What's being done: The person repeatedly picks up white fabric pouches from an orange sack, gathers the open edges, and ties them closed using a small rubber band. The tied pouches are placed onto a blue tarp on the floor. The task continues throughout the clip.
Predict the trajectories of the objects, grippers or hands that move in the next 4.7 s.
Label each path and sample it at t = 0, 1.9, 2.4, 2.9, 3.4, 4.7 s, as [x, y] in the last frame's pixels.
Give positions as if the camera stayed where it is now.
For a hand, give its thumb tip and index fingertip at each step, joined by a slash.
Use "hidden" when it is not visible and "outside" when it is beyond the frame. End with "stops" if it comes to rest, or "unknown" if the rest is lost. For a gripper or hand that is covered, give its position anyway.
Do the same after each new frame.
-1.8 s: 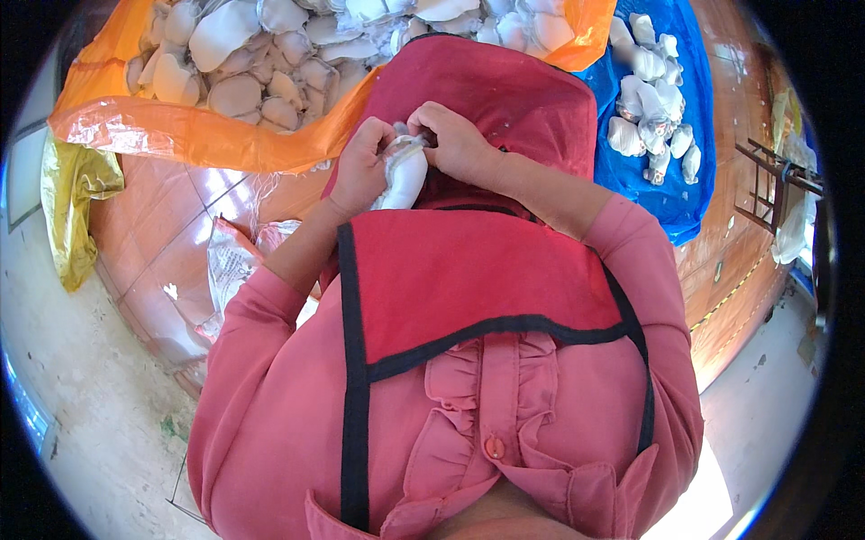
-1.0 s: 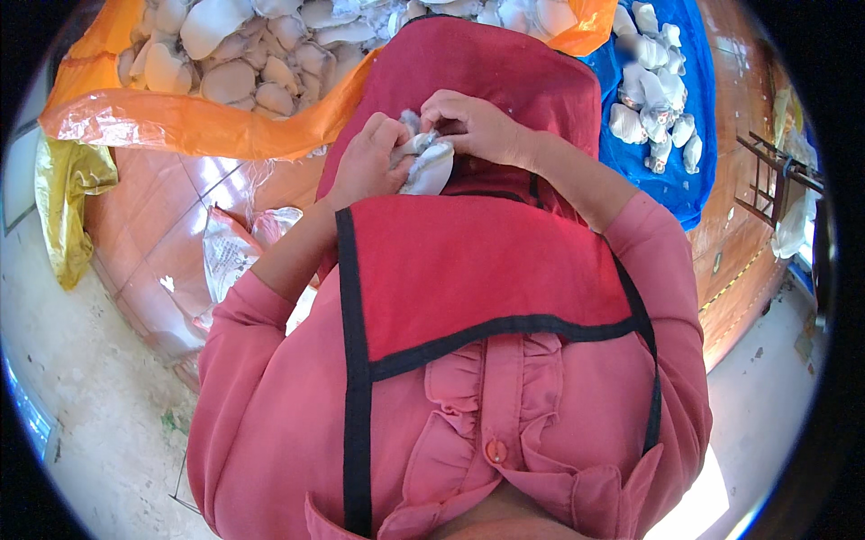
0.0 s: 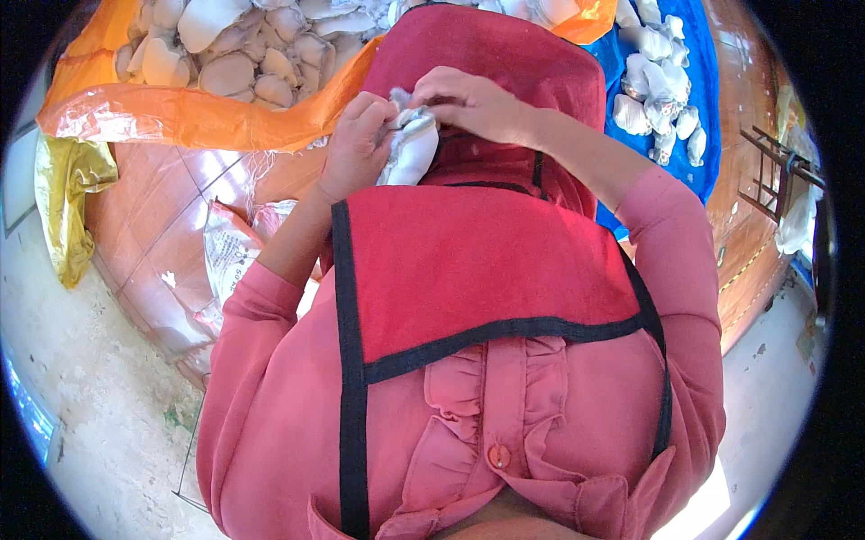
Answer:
left hand: [393, 134]/[392, 117] [394, 118]/[390, 103] [414, 119]/[399, 99] [392, 114]/[400, 105] [421, 124]/[399, 99] [393, 106]/[382, 78]
right hand: [427, 111]/[413, 101] [405, 86]/[408, 101] [398, 84]/[407, 97] [399, 87]/[406, 102] [396, 84]/[402, 101] [418, 92]/[400, 69]

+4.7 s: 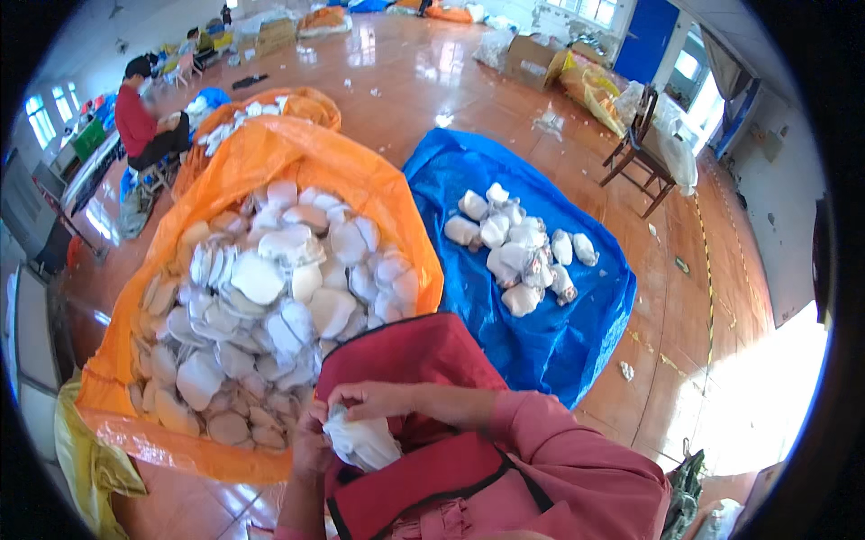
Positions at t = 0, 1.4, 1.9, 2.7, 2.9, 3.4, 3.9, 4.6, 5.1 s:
white fabric pouch with gray plush end: [359, 440] [373, 452] [375, 455] [379, 456] [376, 459] [345, 444] [330, 410] [337, 412] [343, 415]
left hand: [337, 434]/[325, 419] [357, 449]/[350, 444] [365, 464]/[348, 446] [359, 473]/[350, 466] [354, 478]/[348, 470] [321, 446]/[318, 433] [344, 427]/[320, 397] [345, 414]/[330, 399] [354, 421]/[340, 399]
right hand: [347, 419]/[332, 409] [354, 441]/[356, 437] [354, 443]/[358, 435] [357, 450]/[359, 443] [358, 452]/[360, 443] [331, 421]/[339, 404] [324, 405]/[337, 398] [334, 415]/[344, 405] [343, 409]/[350, 404]

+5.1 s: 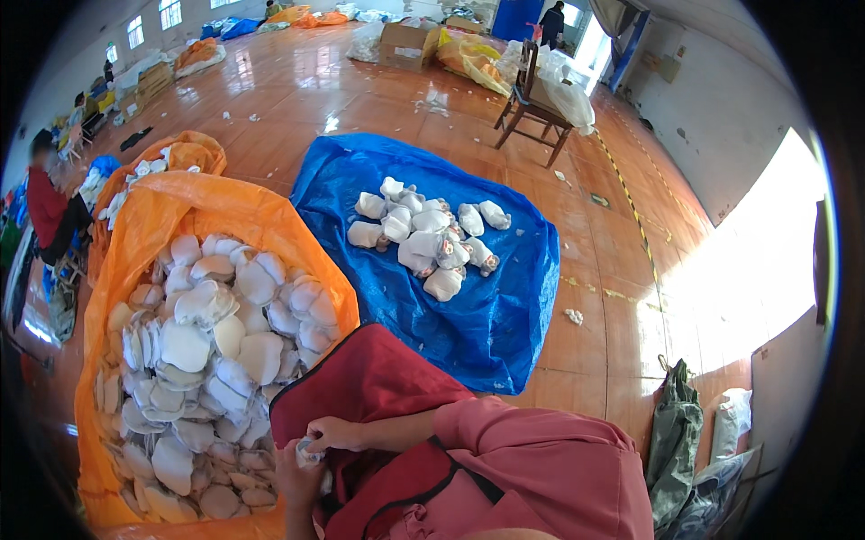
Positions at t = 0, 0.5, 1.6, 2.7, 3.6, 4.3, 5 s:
white fabric pouch with gray plush end: [309, 456] [314, 452] [309, 452] [341, 439] [338, 441] [357, 463] [360, 466]
left hand: [322, 459]/[299, 442] [322, 458]/[305, 442] [316, 450]/[302, 448] [320, 417]/[300, 405] [342, 434]/[305, 426] [339, 452]/[324, 461] [347, 465]/[339, 476]
right hand: [306, 451]/[312, 444] [316, 453]/[315, 441] [308, 459]/[312, 445] [298, 379]/[308, 390] [297, 394]/[314, 408] [298, 427]/[321, 434] [310, 438]/[334, 445]

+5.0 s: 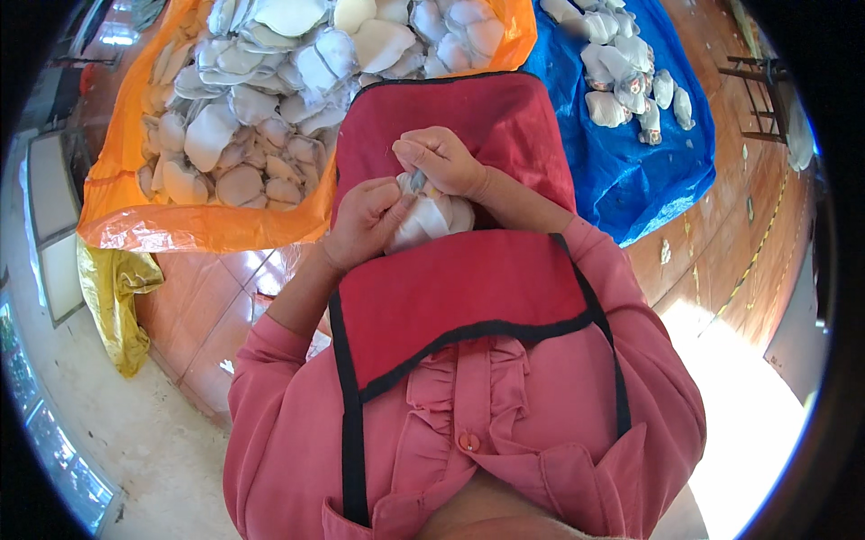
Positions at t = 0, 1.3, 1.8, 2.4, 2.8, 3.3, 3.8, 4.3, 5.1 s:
white fabric pouch with gray plush end: [428, 213] [426, 225] [427, 216] [407, 208] [398, 218] [401, 212] [399, 210] [396, 210] [404, 214]
left hand: [415, 202]/[395, 210] [416, 224]/[394, 239] [409, 195]/[390, 196] [402, 202]/[380, 206] [386, 221]/[369, 226] [392, 215]/[372, 220] [391, 212]/[375, 214] [389, 208]/[382, 213] [398, 206]/[382, 211]
right hand: [396, 148]/[416, 171] [410, 194]/[402, 186] [397, 161]/[393, 153] [380, 133]/[392, 155] [388, 153]/[396, 174] [391, 178]/[399, 168] [412, 206]/[397, 171] [411, 203]/[393, 184] [430, 206]/[398, 192]

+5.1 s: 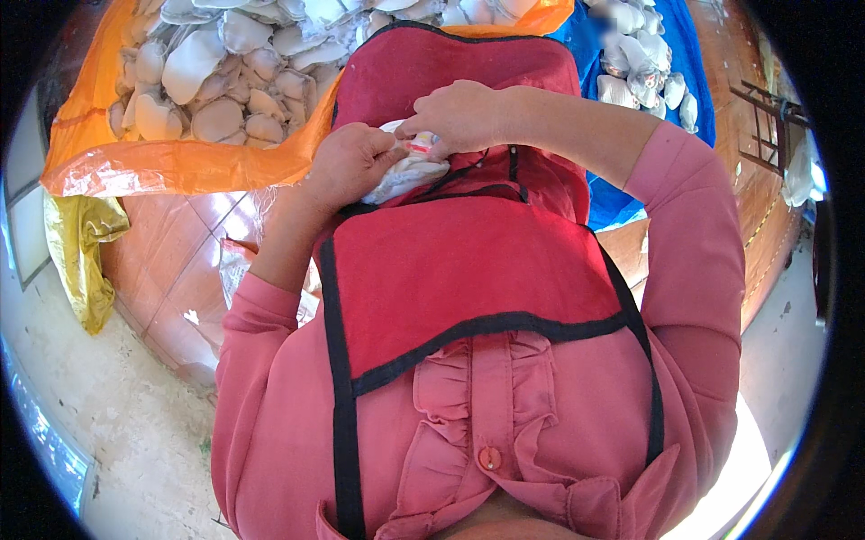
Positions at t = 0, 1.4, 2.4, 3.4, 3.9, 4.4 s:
white fabric pouch with gray plush end: [408, 162] [396, 168] [400, 147] [375, 130] [379, 124] [392, 129]
left hand: [404, 153]/[385, 157] [379, 164]/[368, 156] [409, 181]/[384, 116] [359, 120]/[360, 99] [359, 118]/[358, 102] [376, 121]/[367, 110]
right hand: [438, 157]/[403, 138] [426, 184]/[414, 144] [408, 155]/[388, 118] [394, 96]/[378, 92] [399, 111]/[386, 88] [404, 112]/[390, 94]

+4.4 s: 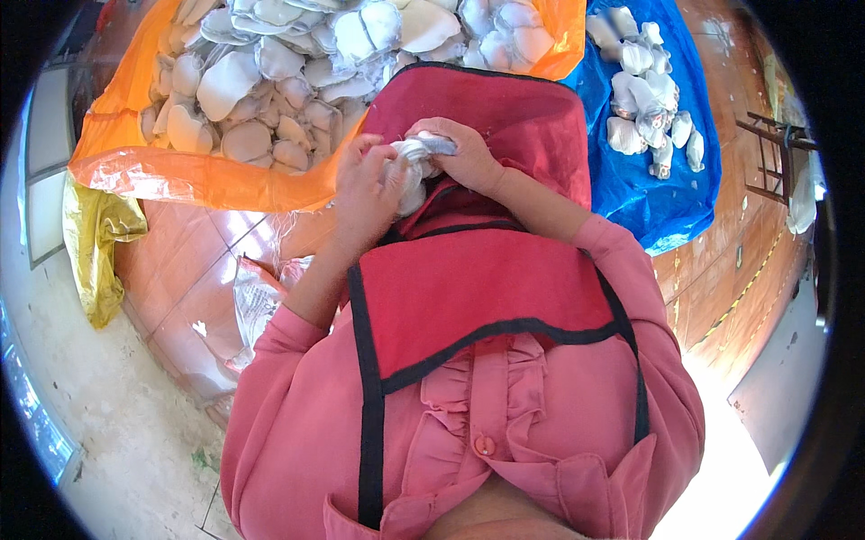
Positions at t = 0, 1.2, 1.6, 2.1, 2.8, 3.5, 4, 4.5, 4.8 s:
white fabric pouch with gray plush end: [412, 167] [400, 191] [406, 190] [405, 192] [404, 189] [398, 198] [404, 191] [395, 190] [394, 188]
left hand: [398, 160]/[390, 148] [404, 178]/[395, 165] [406, 180]/[395, 168] [401, 177]/[393, 168] [394, 176]/[388, 169] [398, 181]/[394, 176] [388, 172]/[379, 165] [388, 185]/[381, 175] [384, 191]/[374, 181]
right hand: [423, 152]/[412, 135] [414, 168]/[403, 146] [422, 178]/[400, 150] [420, 175]/[402, 151] [398, 167]/[395, 150] [405, 179]/[393, 148] [407, 174]/[393, 154] [392, 173]/[391, 153] [403, 178]/[384, 153]

